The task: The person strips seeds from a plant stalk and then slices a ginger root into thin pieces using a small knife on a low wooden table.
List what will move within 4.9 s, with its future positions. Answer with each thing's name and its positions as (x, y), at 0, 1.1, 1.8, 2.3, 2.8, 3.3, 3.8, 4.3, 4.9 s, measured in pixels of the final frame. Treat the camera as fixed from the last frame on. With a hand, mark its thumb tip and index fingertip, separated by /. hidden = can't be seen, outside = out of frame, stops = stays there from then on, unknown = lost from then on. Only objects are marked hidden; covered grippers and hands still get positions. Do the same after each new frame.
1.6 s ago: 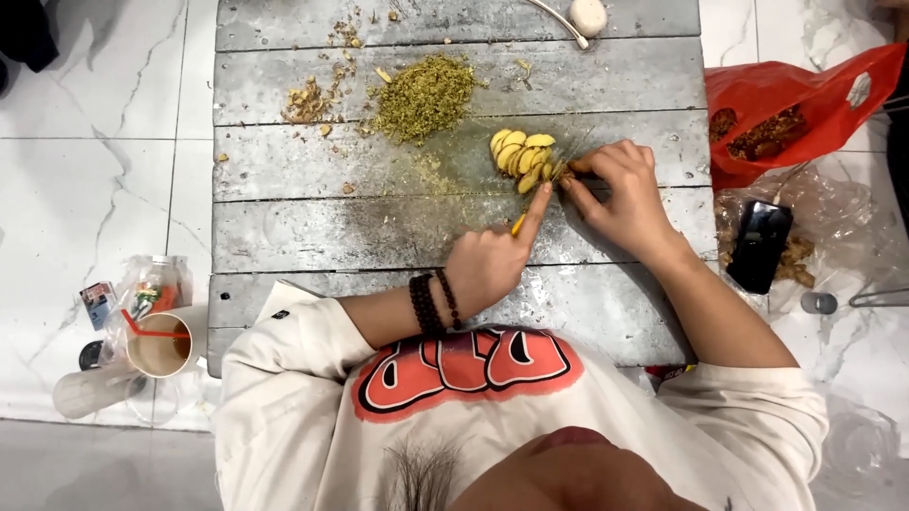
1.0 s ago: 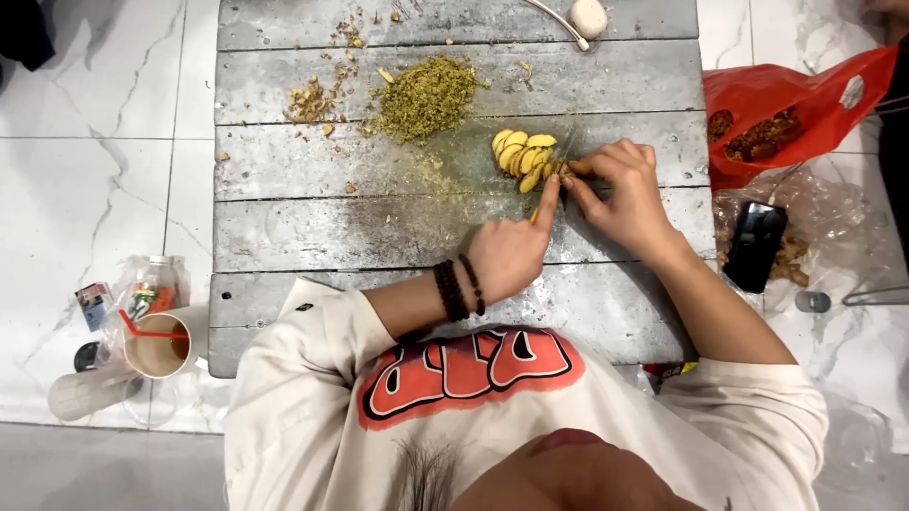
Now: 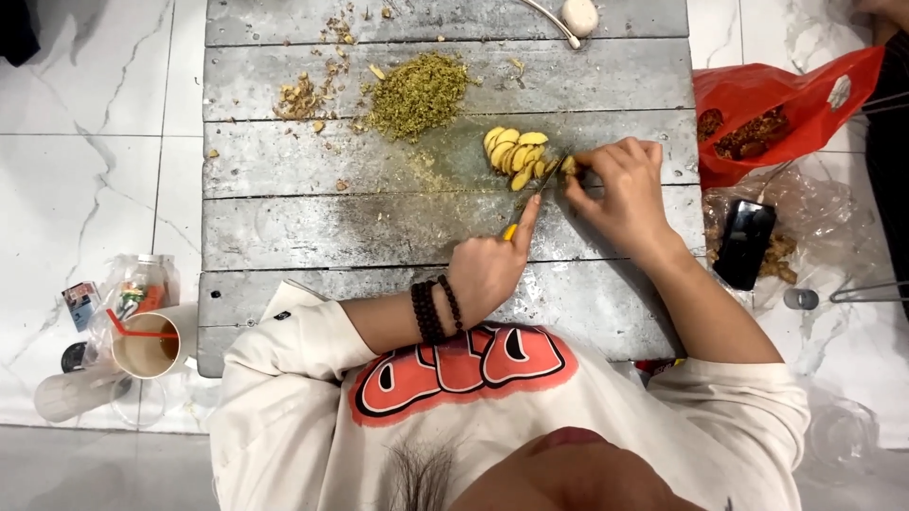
small knife with yellow handle: (537, 194) (555, 189) (547, 197) (545, 176) (557, 186) (561, 175) (556, 188) stops
left hand: (513, 239)/(534, 196) (529, 237)/(553, 189) (523, 244)/(544, 194) (509, 238)/(539, 178) (524, 237)/(552, 189) (538, 229)/(561, 176) (529, 247)/(553, 190) (518, 242)/(551, 185) (526, 243)/(560, 188)

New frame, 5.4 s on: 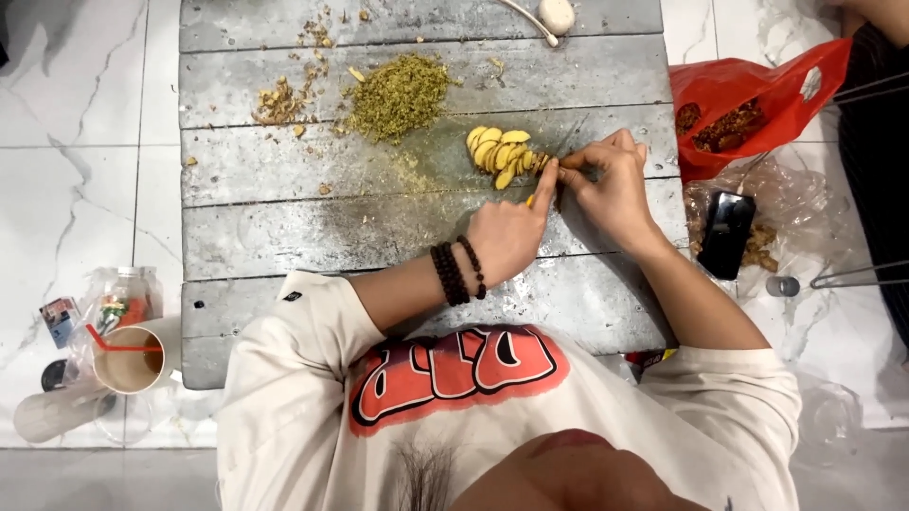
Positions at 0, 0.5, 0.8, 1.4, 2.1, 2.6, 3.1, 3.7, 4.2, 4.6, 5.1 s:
small knife with yellow handle: (551, 165) (532, 198) (540, 179) (535, 173) (544, 176) (544, 178) stops
piece of ginger root: (558, 165) (550, 169) (553, 164) (553, 167) (557, 166) (562, 169) (567, 164) (563, 169) (565, 168) (572, 166) (585, 160)
left hand: (524, 213)/(552, 160) (500, 259)/(531, 201) (510, 242)/(536, 184) (508, 234)/(524, 173) (511, 234)/(530, 179) (511, 236)/(531, 181) (510, 235)/(528, 180) (510, 234)/(528, 180) (511, 235)/(529, 180) (511, 234)/(530, 181) (514, 238)/(541, 184)
right hand: (555, 176)/(564, 171) (554, 178)/(563, 170) (556, 173)/(565, 166) (555, 170)/(562, 156) (554, 169)/(567, 162) (560, 173)/(571, 162) (555, 183)/(567, 167) (568, 170)/(568, 161) (575, 169)/(573, 156) (560, 183)/(568, 167) (595, 144)/(587, 138)

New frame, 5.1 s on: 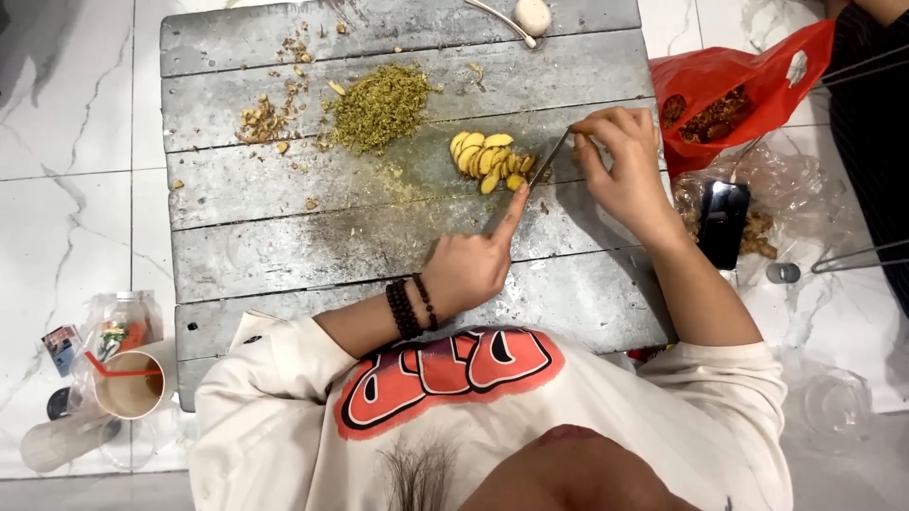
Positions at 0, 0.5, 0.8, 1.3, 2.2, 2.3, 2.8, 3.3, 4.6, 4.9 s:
small knife with yellow handle: (528, 185) (533, 183) (535, 184) (537, 184) (547, 176) (549, 174) (551, 175) (550, 173) (545, 184) (542, 182)
left hand: (504, 241)/(526, 186) (505, 238)/(532, 186) (506, 237)/(532, 185) (508, 237)/(537, 185) (514, 228)/(544, 175) (515, 229)/(546, 175) (511, 228)/(545, 174) (513, 222)/(546, 172) (519, 236)/(540, 180) (518, 230)/(533, 177)
right hand: (578, 142)/(570, 136) (558, 150)/(562, 136) (557, 151)/(559, 142) (554, 150)/(559, 140) (557, 151)/(562, 142) (558, 151)/(563, 143) (565, 127)/(571, 108) (558, 122)/(564, 88) (526, 74)/(544, 32) (526, 71)/(538, 37)

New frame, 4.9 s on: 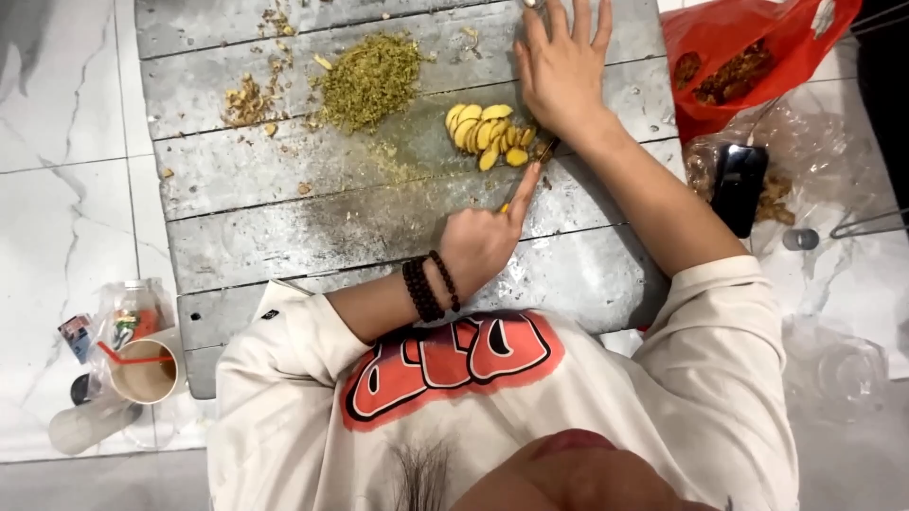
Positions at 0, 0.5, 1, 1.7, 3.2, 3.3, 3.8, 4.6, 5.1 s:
small knife with yellow handle: (534, 165) (534, 161) (529, 150) (536, 141) (546, 153) (547, 151) (548, 147) (523, 170) (526, 168)
piece of ginger root: (579, 130) (579, 130) (579, 130) (558, 116) (552, 138) (551, 137) (552, 138) (560, 137) (566, 147)
left hand: (511, 216)/(525, 161) (507, 210)/(528, 156) (499, 199)/(518, 146) (502, 191)/(527, 142) (515, 215)/(540, 151) (516, 217)/(542, 152) (523, 204)/(539, 143) (503, 226)/(512, 171) (496, 229)/(513, 171)
right hand: (518, 43)/(531, 4) (524, 42)/outside (590, 17)/(578, 17) (561, 120)/(565, 115) (563, 145)/(563, 139) (563, 145)/(564, 140) (563, 147)/(564, 142) (567, 144)/(569, 129) (597, 112)/(604, 109)

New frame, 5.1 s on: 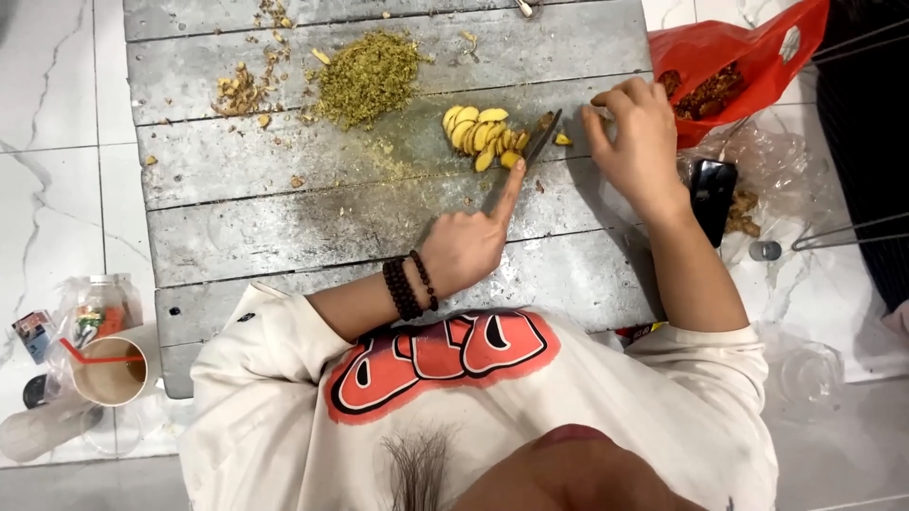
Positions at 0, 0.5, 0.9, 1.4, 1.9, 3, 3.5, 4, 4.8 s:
small knife with yellow handle: (524, 159) (530, 163) (536, 164) (527, 159) (528, 161) (558, 143) (562, 134) (555, 139) (532, 158)
piece of ginger root: (562, 139) (562, 139) (562, 139) (580, 119) (563, 142) (566, 141) (568, 138) (565, 134) (556, 141)
left hand: (492, 220)/(511, 161) (496, 219)/(518, 162) (497, 219)/(520, 163) (496, 217)/(514, 156) (495, 215)/(522, 160) (523, 192)/(559, 142) (522, 185)/(558, 131) (518, 191)/(551, 138) (493, 212)/(524, 161)
right hand: (592, 108)/(598, 106) (590, 103)/(584, 93) (587, 107)/(587, 100) (590, 115)/(578, 113) (562, 152)/(571, 136) (567, 147)/(573, 140) (568, 147)/(571, 135) (567, 148)/(571, 136) (561, 155)/(563, 142)

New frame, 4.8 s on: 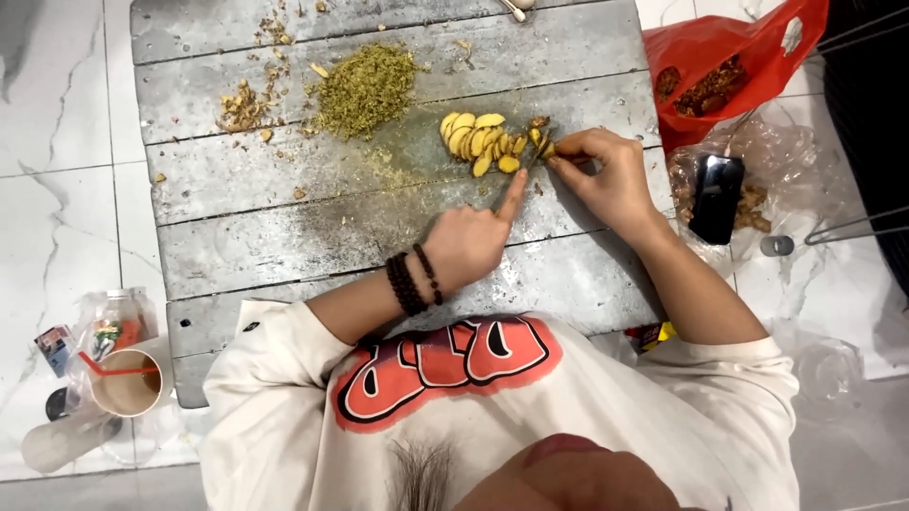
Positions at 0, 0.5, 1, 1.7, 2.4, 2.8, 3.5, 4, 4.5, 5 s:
small knife with yellow handle: (525, 169) (538, 161) (551, 148) (527, 177) (520, 190) (543, 157) (549, 153) (556, 147) (530, 171) (499, 163)
left hand: (489, 224)/(518, 172) (501, 222)/(533, 164) (513, 199)/(546, 149) (488, 234)/(522, 179) (491, 235)/(521, 185) (502, 215)/(532, 153) (515, 208)/(546, 150) (524, 202)/(553, 145) (495, 226)/(522, 167) (482, 216)/(490, 158)

